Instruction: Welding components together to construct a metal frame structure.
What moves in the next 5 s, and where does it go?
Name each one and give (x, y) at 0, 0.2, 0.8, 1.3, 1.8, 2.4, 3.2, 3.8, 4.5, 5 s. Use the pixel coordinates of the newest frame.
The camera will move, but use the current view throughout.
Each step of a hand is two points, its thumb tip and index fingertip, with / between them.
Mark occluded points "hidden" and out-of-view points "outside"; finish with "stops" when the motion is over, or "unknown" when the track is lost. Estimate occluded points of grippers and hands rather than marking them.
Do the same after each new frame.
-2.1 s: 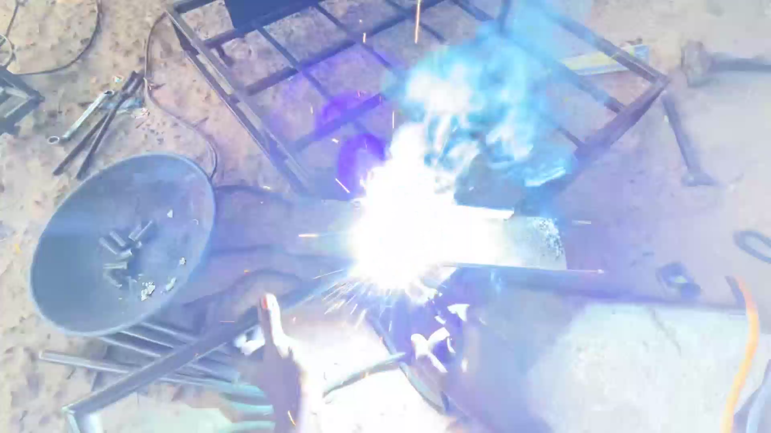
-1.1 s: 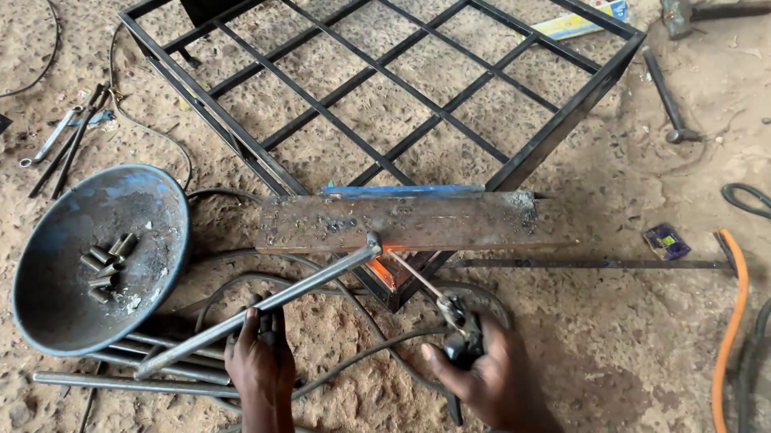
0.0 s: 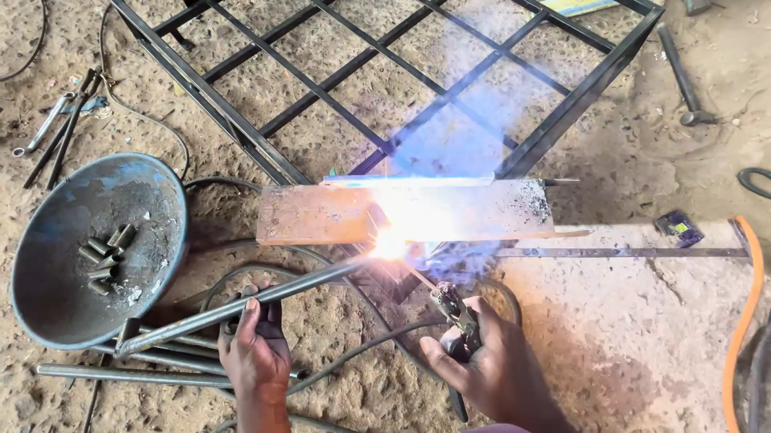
welding electrode holder with rod: (458, 325) (455, 322) (458, 325) (458, 325) (458, 325) (459, 329) (473, 325) (481, 328) (437, 311) (434, 302)
left hand: (249, 304)/(240, 294) (250, 303)/(237, 294) (248, 305)/(235, 296) (246, 307)/(231, 297) (243, 307)/(227, 298) (245, 308)/(231, 303) (242, 308)/(242, 301) (228, 310)/(233, 306) (230, 310)/(226, 313) (229, 299)/(224, 302)
right hand: (422, 343)/(444, 313) (438, 361)/(446, 305) (424, 344)/(452, 313) (428, 348)/(453, 308) (430, 349)/(450, 311) (430, 348)/(444, 318) (441, 344)/(458, 308) (447, 343)/(467, 304) (408, 334)/(420, 306) (405, 320)/(433, 278)

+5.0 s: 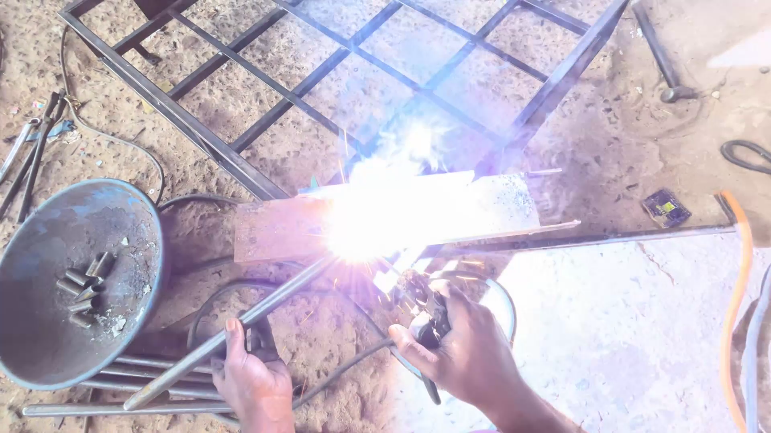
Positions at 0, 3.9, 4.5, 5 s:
steel pipe with short end stubs: (239, 325) (132, 212) (153, 200) (154, 223)
welding electrode holder with rod: (426, 315) (514, 320) (429, 315) (390, 285)
left hand: (227, 326)/(224, 330) (183, 199)/(170, 200) (199, 188)/(194, 200) (203, 208)/(193, 217)
right hand: (398, 334)/(425, 291) (476, 338)/(499, 312) (400, 341)/(411, 303) (365, 307)/(389, 274)

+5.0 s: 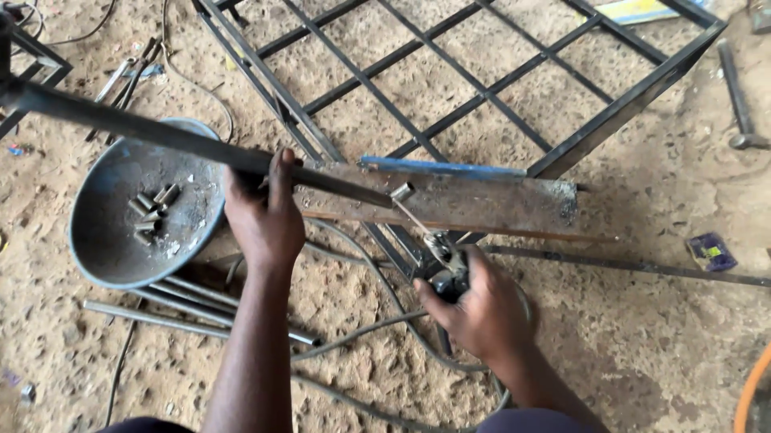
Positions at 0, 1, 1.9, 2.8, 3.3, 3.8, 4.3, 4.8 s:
steel pipe with short end stubs: (235, 158) (222, 163) (211, 165) (210, 186) (208, 188) (207, 188) (217, 192) (214, 195)
welding electrode holder with rod: (448, 268) (433, 259) (435, 266) (436, 264) (431, 263) (433, 266) stops
left hand: (284, 153)/(269, 160) (278, 159)/(262, 164) (271, 161)/(260, 165) (253, 175)/(243, 183) (253, 174)/(241, 182) (251, 178)/(244, 182) (257, 176)/(243, 187) (257, 183)/(240, 193)

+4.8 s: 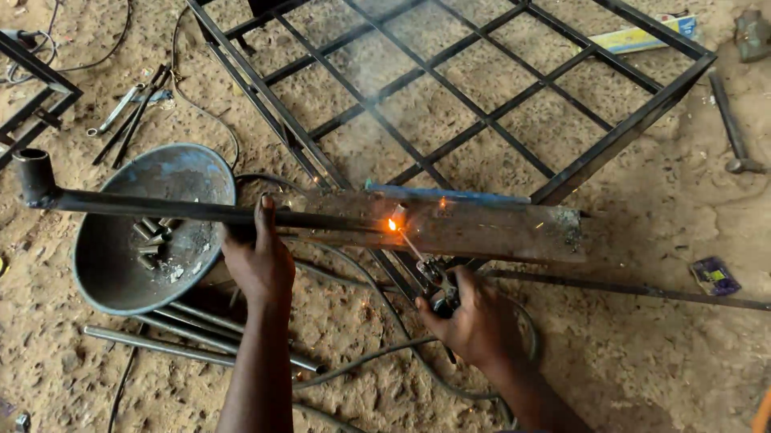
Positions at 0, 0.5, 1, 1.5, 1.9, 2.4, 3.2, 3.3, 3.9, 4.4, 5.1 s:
steel pipe with short end stubs: (223, 213) (229, 213) (236, 220) (286, 284) (330, 282) (365, 276) (365, 269) (370, 267) (366, 268) stops
welding electrode holder with rod: (440, 289) (439, 290) (474, 307) (580, 339) (625, 363) (703, 416) (570, 368) (569, 348) (570, 343) (564, 351) (572, 347)
left hand: (265, 201)/(247, 210) (272, 198)/(253, 206) (269, 209)/(257, 212) (278, 269)/(283, 275) (345, 272)/(307, 288) (391, 262)/(358, 259) (393, 253)/(349, 262) (395, 251)/(344, 266) (393, 254)/(346, 265) (393, 255)/(345, 269) (391, 260)/(346, 272)
right hand: (421, 301)/(446, 278) (419, 302)/(445, 279) (448, 318)/(471, 295) (536, 348)/(562, 349) (577, 365)/(601, 371) (651, 414)/(675, 413) (549, 365)/(574, 349) (550, 360)/(576, 347) (551, 353)/(575, 336) (543, 369)/(558, 330) (552, 356)/(575, 339)

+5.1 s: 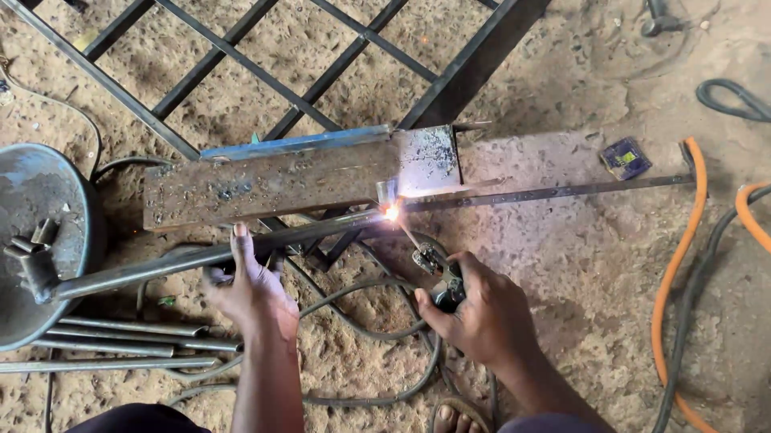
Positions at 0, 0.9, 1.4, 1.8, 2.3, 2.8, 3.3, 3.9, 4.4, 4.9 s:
steel pipe with short end stubs: (224, 253) (223, 259) (225, 257) (227, 257) (243, 260) (247, 249) (247, 250) (249, 252) (251, 252) (257, 256)
welding electrode holder with rod: (442, 280) (445, 284) (444, 280) (449, 284) (499, 294) (486, 288) (459, 258) (452, 260) (452, 263) (461, 269)
left hand: (238, 235)/(207, 255) (238, 239)/(206, 254) (243, 237)/(212, 251) (237, 238)/(217, 247) (241, 242)/(239, 243) (253, 241)/(244, 240) (251, 244)/(247, 245) (257, 244)/(244, 242) (254, 247)/(248, 246) (255, 247)/(248, 248)
right hand: (421, 296)/(446, 271) (426, 307)/(451, 272) (425, 306)/(452, 275) (427, 299)/(458, 283) (459, 307)/(483, 280) (450, 302)/(471, 278) (422, 282)/(442, 250) (424, 291)/(458, 248) (422, 282)/(446, 260) (430, 286)/(449, 241)

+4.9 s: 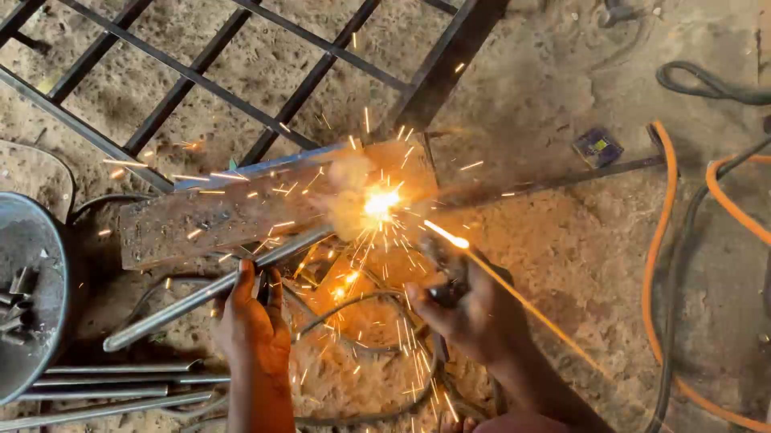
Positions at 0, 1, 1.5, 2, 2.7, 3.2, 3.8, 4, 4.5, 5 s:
steel pipe with short end stubs: (245, 274) (234, 277) (236, 275) (229, 269) (242, 276) (245, 275) (241, 275) (242, 277) (206, 263) (244, 232)
welding electrode holder with rod: (446, 274) (425, 250) (427, 250) (434, 242) (430, 255) (431, 257) (427, 257) (428, 257) (535, 309) (642, 324)
left hand: (242, 266)/(236, 267) (231, 267)/(231, 267) (232, 264)/(231, 267) (229, 259)/(230, 284) (245, 260)/(244, 261) (249, 260)/(245, 260) (269, 260)/(253, 259) (252, 268)/(237, 274) (213, 243)/(174, 273) (215, 216)/(230, 223)
right hand: (416, 294)/(432, 246) (397, 276)/(417, 250) (399, 273)/(416, 250) (403, 280)/(432, 266) (400, 277)/(431, 250) (403, 278)/(426, 244) (401, 279)/(422, 249) (399, 279)/(429, 249) (495, 316)/(516, 304) (587, 321)/(613, 308)

